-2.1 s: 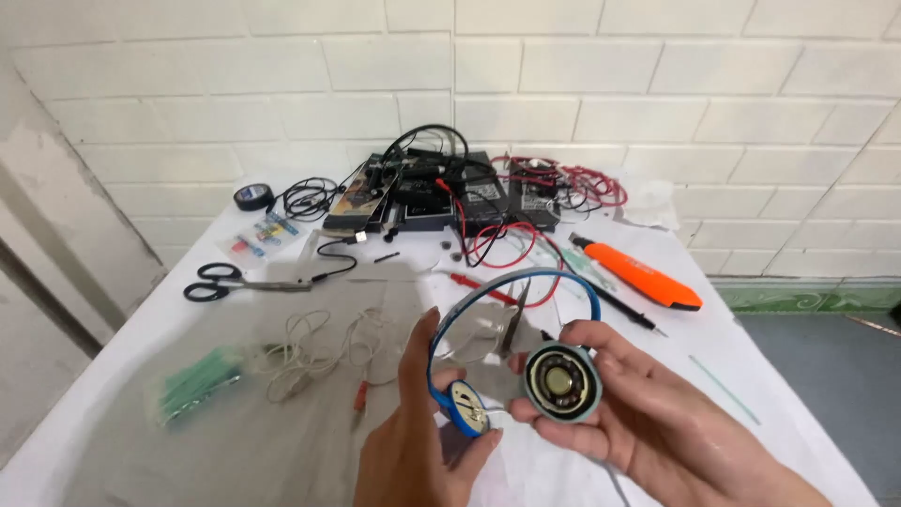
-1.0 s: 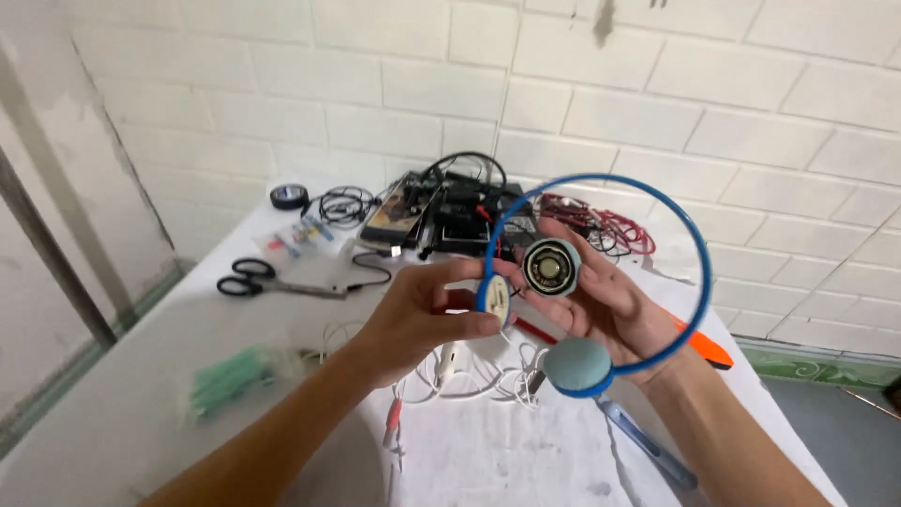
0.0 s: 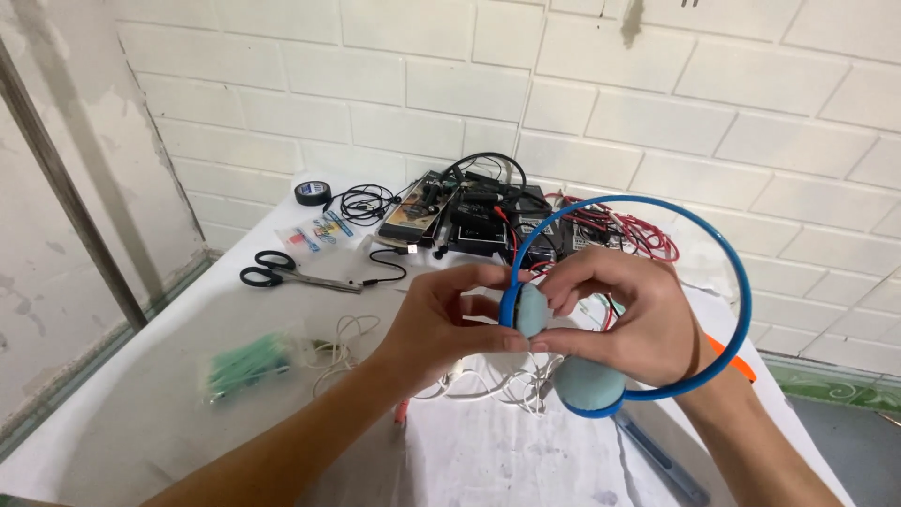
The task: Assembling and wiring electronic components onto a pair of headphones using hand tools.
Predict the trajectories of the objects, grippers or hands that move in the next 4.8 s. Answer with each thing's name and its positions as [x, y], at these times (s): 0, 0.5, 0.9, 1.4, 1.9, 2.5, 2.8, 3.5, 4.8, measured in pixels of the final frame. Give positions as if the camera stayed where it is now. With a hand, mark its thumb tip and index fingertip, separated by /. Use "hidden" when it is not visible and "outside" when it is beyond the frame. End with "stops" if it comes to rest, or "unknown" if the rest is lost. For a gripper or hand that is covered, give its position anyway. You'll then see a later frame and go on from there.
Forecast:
blue headphones: [619, 303] [623, 312] [479, 333] [422, 381] [463, 392] [605, 325] [606, 328] [586, 297] [563, 253]
pale blue ear pad with speaker: [531, 310] [531, 315] [498, 300] [494, 362] [508, 350] [554, 305] [563, 301] [565, 296] [588, 339]
white headphone cable: [493, 383] [493, 382] [484, 369] [490, 388] [496, 408] [443, 360] [438, 367] hidden [506, 390]
left hand: [521, 349]/[522, 283] [522, 355]/[525, 305] [501, 282]/[524, 278] [503, 375]/[499, 352] [511, 339]/[506, 372] [621, 467]/[629, 388] [596, 459]/[608, 429] [570, 412]/[568, 368] [520, 271]/[522, 271]
right hand: [530, 349]/[542, 295] [528, 346]/[546, 309] [512, 352]/[557, 300] [509, 391]/[528, 378] [514, 336]/[524, 373] [567, 294]/[571, 352] [590, 291]/[581, 351] [593, 293]/[601, 346] [585, 270]/[585, 316]

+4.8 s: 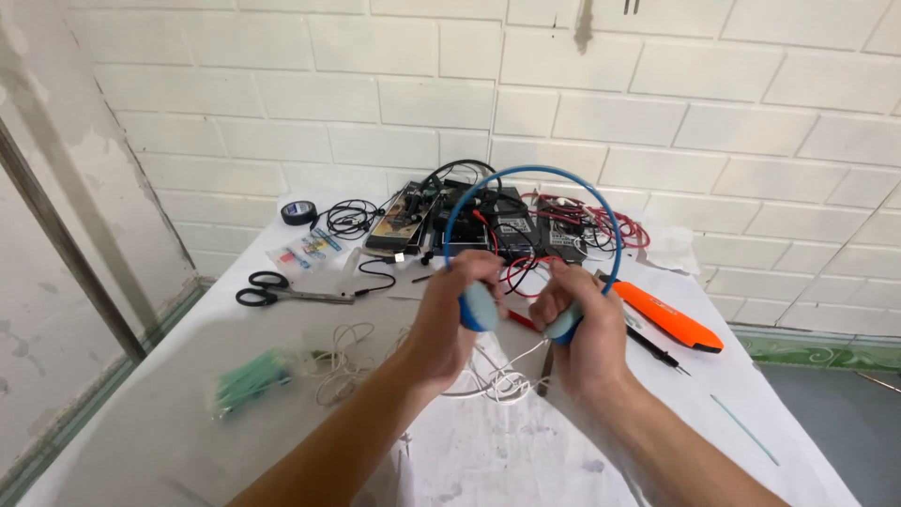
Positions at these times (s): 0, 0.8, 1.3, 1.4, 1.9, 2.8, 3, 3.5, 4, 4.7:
blue headphones: [532, 246] [583, 257] [527, 231] [518, 238] [524, 242] [450, 305] [469, 347] [485, 361] [488, 386] [507, 315]
pale blue ear pad with speaker: [562, 323] [618, 303] [557, 296] [533, 304] [536, 297] [476, 371] [481, 388] [525, 381] [535, 414] [503, 391]
white headphone cable: [493, 377] [544, 347] [491, 366] [489, 372] [485, 374] [518, 375] [502, 367] [485, 375] [513, 372] hidden
left hand: [494, 267]/[497, 267] [566, 350]/[546, 315] [511, 276]/[472, 253] [496, 275]/[471, 249] [496, 275]/[471, 255] [484, 348]/[459, 317] [494, 313]/[491, 259] [542, 322]/[550, 286] [547, 344]/[552, 310] [533, 313]/[507, 338]
right hand: [554, 261]/[557, 302] [625, 263]/[630, 288] [565, 261]/[567, 262] [529, 281]/[527, 275] [540, 285]/[541, 282] [565, 337]/[566, 331] [500, 326]/[517, 325] [537, 344]/[544, 296] [537, 350]/[546, 316] [535, 324]/[529, 372]

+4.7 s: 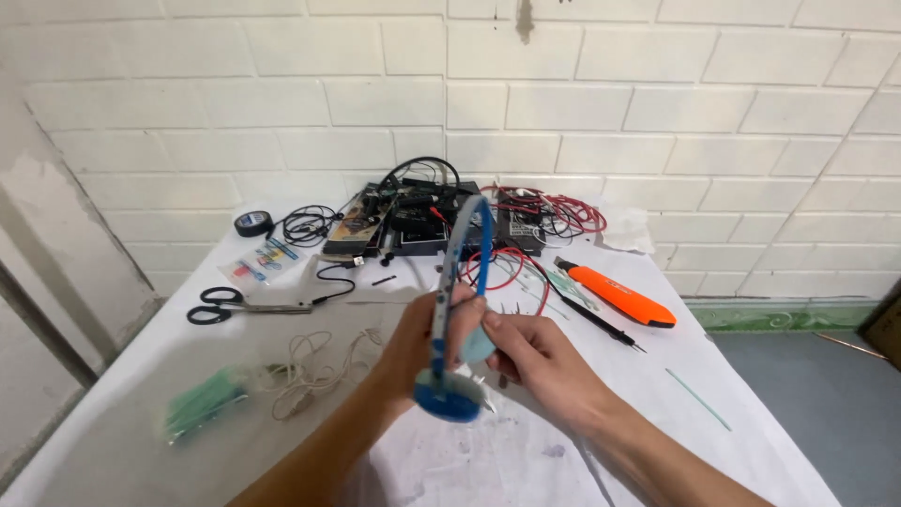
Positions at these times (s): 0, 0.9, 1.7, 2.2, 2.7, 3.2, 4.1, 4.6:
blue headphones: [458, 310] [472, 284] [474, 257] [455, 241] [507, 278] [527, 295] stops
pale blue ear pad with speaker: [458, 386] [484, 337] [467, 319] [432, 294] [470, 331] [503, 335] [516, 330] [519, 327]
small blue-handled brush: [552, 390] [552, 390] [552, 390] [565, 345] [517, 351] [563, 350] [559, 361] [551, 370]
white headphone cable: hidden [466, 381] [470, 378] [465, 377] [475, 390] [480, 399] stops
left hand: [482, 305]/[458, 333] [484, 287]/[466, 334] [461, 278]/[477, 262] [465, 280]/[494, 272] [488, 298]/[512, 289] [509, 329]/[517, 299] [498, 338]/[510, 340] [501, 326]/[508, 341]
right hand: [485, 316]/[483, 364] [486, 303]/[504, 346] [536, 302]/[527, 303] [578, 365]/[602, 362] [535, 357]/[510, 328] [560, 339]/[541, 303] [555, 362]/[535, 321] [543, 366]/[527, 334]

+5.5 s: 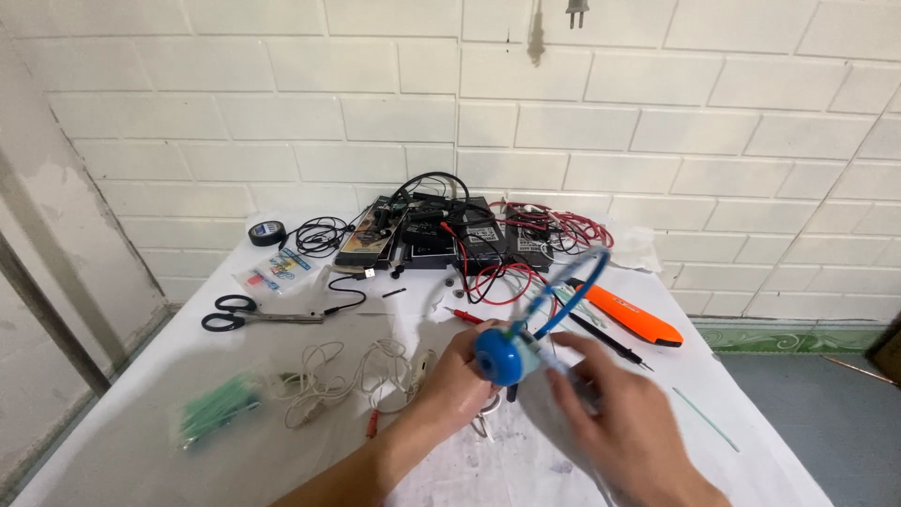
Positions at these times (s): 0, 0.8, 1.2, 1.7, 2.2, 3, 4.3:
blue headphones: [538, 318] [527, 312] [528, 312] [517, 308] [532, 314] [529, 315] [532, 299]
pale blue ear pad with speaker: [517, 353] [499, 352] [502, 349] [486, 351] [509, 353] [504, 356] [525, 339]
small blue-handled brush: [570, 377] [570, 376] [575, 370] [586, 368] [583, 366] [576, 367] [582, 338]
left hand: [511, 341]/[525, 342] [507, 353]/[521, 341] [505, 358]/[518, 341] [501, 359]/[507, 337] [503, 341]/[514, 322] [506, 346]/[522, 348] [508, 325]/[511, 312]
right hand: [552, 380]/[553, 343] [555, 383]/[543, 352] [561, 371]/[552, 354] [569, 367]/[564, 346] [570, 367]/[568, 350] [565, 373]/[561, 344] [572, 346]/[574, 308]

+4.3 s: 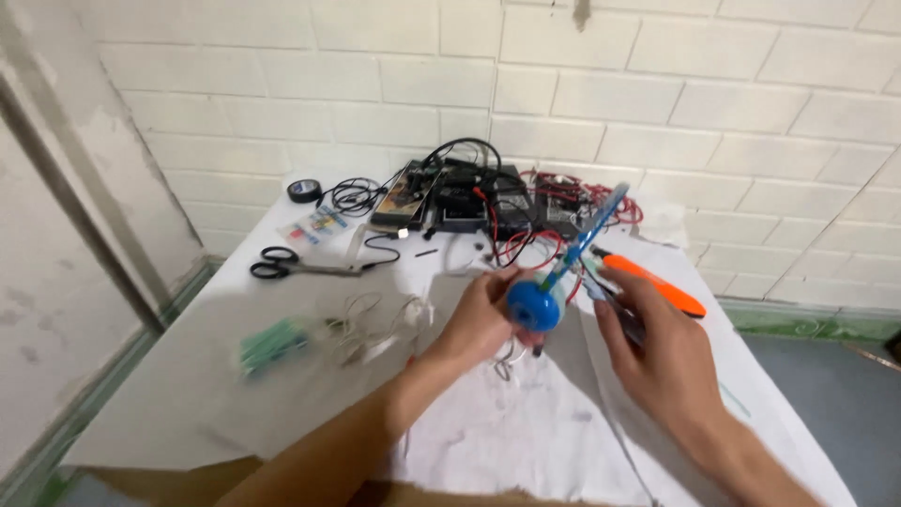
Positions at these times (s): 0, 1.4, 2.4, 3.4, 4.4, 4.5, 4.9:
blue headphones: [563, 265] [528, 242] [540, 255] [535, 239] [527, 201] [528, 191] [501, 163]
pale blue ear pad with speaker: [553, 301] [516, 279] hidden [524, 312] [481, 278] [479, 265] [469, 239]
small blue-handled brush: [611, 301] [564, 294] hidden [562, 302] [553, 295] [560, 285] [604, 256]
white headphone cable: [504, 359] [480, 349] [464, 345] [459, 345] [458, 339] [458, 327] [447, 315]
left hand: [539, 287]/[541, 276] [502, 271]/[517, 275] [506, 271]/[504, 283] [503, 281]/[508, 275] [503, 292]/[485, 270] [500, 277]/[483, 257] [468, 227]/[459, 220]
right hand: [601, 308]/[604, 274] [555, 294]/[532, 266] [526, 294]/[514, 278] [543, 307]/[520, 290] [539, 302]/[523, 283] [546, 285]/[530, 269] [590, 256]/[577, 235]

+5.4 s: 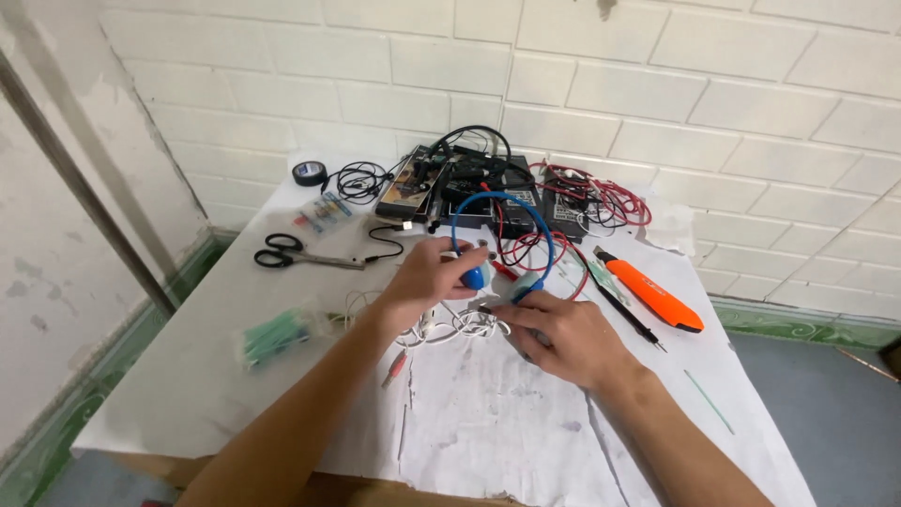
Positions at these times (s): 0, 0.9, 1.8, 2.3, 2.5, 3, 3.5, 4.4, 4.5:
blue headphones: [501, 246] [648, 414] [635, 378] stops
pale blue ear pad with speaker: [483, 273] [593, 373] [575, 332] stops
small blue-handled brush: [524, 330] [681, 330] [592, 460] [557, 402] [563, 408] [558, 392] [534, 387] [539, 385] [547, 375]
white headphone cable: [453, 327] [514, 399] [498, 421] [507, 395] [500, 391] [498, 385] [496, 381] [490, 369] [484, 369]
left hand: [496, 250]/[479, 252] [623, 353]/[590, 353] [537, 379]/[499, 405] [525, 408]/[532, 381] [512, 425]/[527, 371] [519, 390]/[515, 385] [511, 378]/[514, 379] [492, 372]/[501, 343] [487, 367]/[496, 344]
right hand: [512, 328]/[496, 313] [671, 327]/[671, 294] [574, 446]/[560, 410] [557, 419]/[552, 384] [564, 426]/[559, 394] [559, 419]/[547, 376] [531, 406]/[529, 376] [537, 418]/[534, 374] [548, 407]/[543, 364]

